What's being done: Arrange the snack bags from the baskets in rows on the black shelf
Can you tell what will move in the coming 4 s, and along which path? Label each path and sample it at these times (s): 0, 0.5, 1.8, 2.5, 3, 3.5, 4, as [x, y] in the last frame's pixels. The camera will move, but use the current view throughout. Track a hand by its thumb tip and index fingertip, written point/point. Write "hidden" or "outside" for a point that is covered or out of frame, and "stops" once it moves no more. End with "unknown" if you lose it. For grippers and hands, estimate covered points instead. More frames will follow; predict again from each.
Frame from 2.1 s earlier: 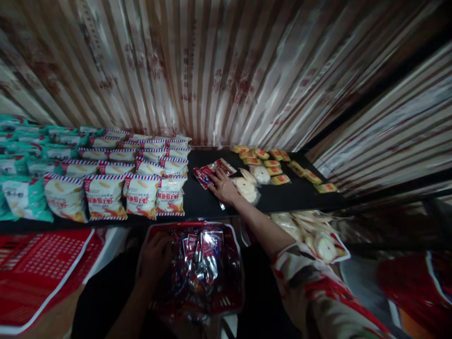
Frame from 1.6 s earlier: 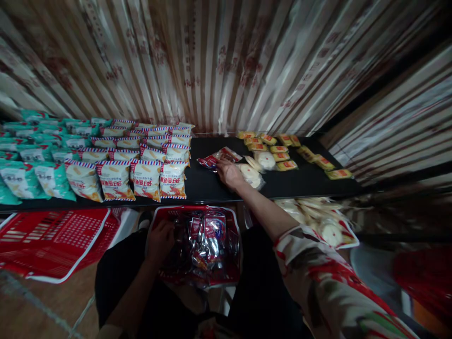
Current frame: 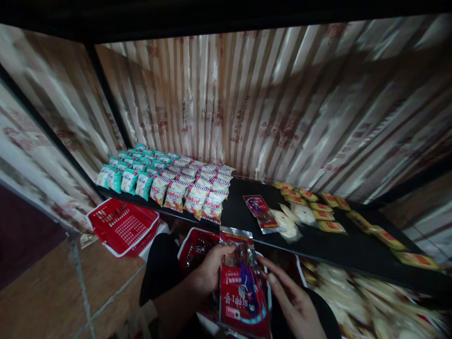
dark red foil snack packet: [242, 285] [240, 301] [242, 244] [248, 229] [250, 203] [245, 185] [242, 183]
left hand: [236, 248]/[244, 252] [240, 261]/[242, 259] [246, 230]/[239, 227] [251, 215]/[245, 215] [247, 200]/[240, 192] [249, 197]/[247, 192] [247, 196]/[246, 192]
right hand: [267, 278]/[259, 264] [254, 271]/[253, 263] [261, 226]/[256, 226] [261, 209]/[261, 205] [255, 200]/[256, 194] [249, 186]/[250, 180] [250, 188]/[249, 180]

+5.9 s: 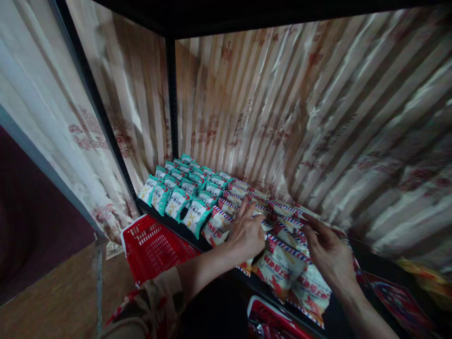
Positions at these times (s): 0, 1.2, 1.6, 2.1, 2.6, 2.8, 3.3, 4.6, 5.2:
teal snack bag: [177, 203] [173, 192] [173, 193] [170, 193] [170, 193] [170, 193] [173, 195] stops
left hand: [258, 228]/[265, 219] [175, 206]/[182, 196] [175, 214]/[183, 204] [172, 217]/[175, 205] [175, 216]/[177, 204] [175, 215]/[176, 204] [177, 212]/[179, 201] stops
right hand: [305, 226]/[301, 217] [194, 194]/[195, 192] [190, 184]/[188, 183] [177, 191]/[174, 194] [176, 193]/[174, 195] [177, 193]/[175, 195] [172, 180]/[175, 182] [186, 172]/[187, 176] [194, 181]/[194, 183]

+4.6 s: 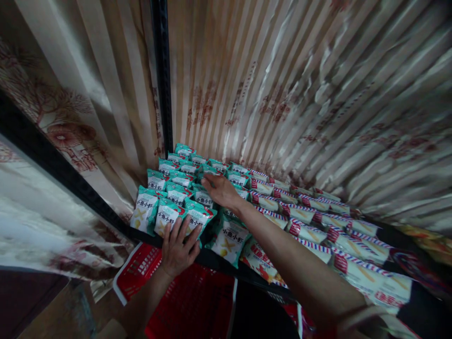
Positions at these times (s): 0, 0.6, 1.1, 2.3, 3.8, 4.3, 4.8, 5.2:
right hand: [203, 180]/[200, 182] [213, 190]/[212, 191] [213, 188]/[209, 193] [214, 180]/[213, 182] [226, 162]/[226, 164] [222, 161]/[222, 164] [224, 167]/[223, 166] [242, 182]/[235, 176]

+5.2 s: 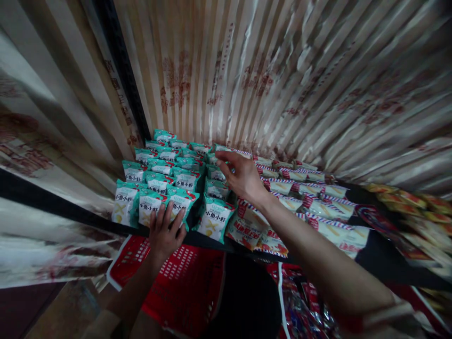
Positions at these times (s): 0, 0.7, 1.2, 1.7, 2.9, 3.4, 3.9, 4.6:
teal snack bag: [214, 219] [212, 218] [208, 218] [205, 213] stops
left hand: [181, 224]/[184, 210] [182, 226]/[183, 211] [181, 226]/[183, 211] [182, 226]/[183, 211] [211, 239]/[222, 232] [211, 238]/[221, 229] stops
right hand: [219, 162]/[213, 157] [214, 257]/[210, 236] [207, 250]/[200, 233] [206, 244]/[198, 227] [230, 189]/[220, 181] [216, 191]/[215, 182] [210, 189]/[210, 179] [220, 173]/[225, 162]

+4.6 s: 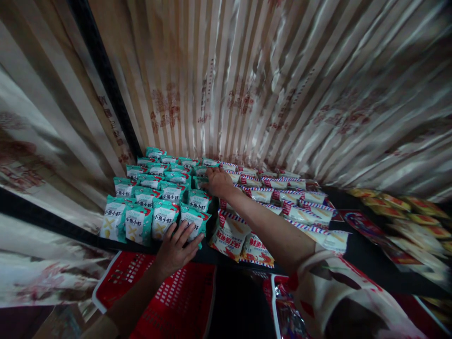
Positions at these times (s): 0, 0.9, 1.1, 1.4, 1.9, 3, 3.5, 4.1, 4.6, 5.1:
right hand: [204, 185]/[208, 175] [201, 183]/[202, 184] [205, 177]/[205, 179] [210, 172]/[208, 169] [209, 177]/[205, 169] [215, 161]/[215, 165] [209, 161]/[206, 168] [224, 162]/[220, 160] [245, 278]/[236, 257] [225, 273]/[220, 249]

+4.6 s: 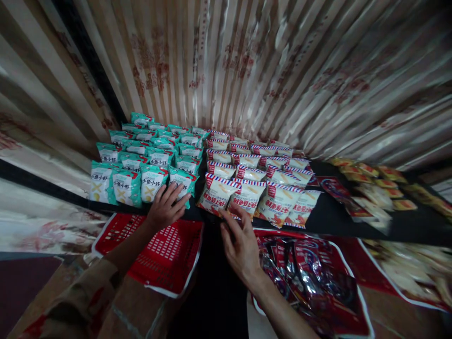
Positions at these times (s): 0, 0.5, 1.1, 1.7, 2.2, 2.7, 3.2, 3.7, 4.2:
left hand: [183, 207]/[190, 196] [183, 207]/[191, 196] [186, 210]/[194, 201] [200, 221]/[211, 213] [199, 220]/[211, 212] stops
right hand: [227, 225]/[220, 210] [211, 224]/[207, 206] [243, 206]/[235, 191] [221, 168]/[218, 163] [217, 168]/[214, 168] [221, 151]/[221, 151] [219, 151]/[219, 154] [219, 144]/[220, 146] [223, 147]/[220, 140]

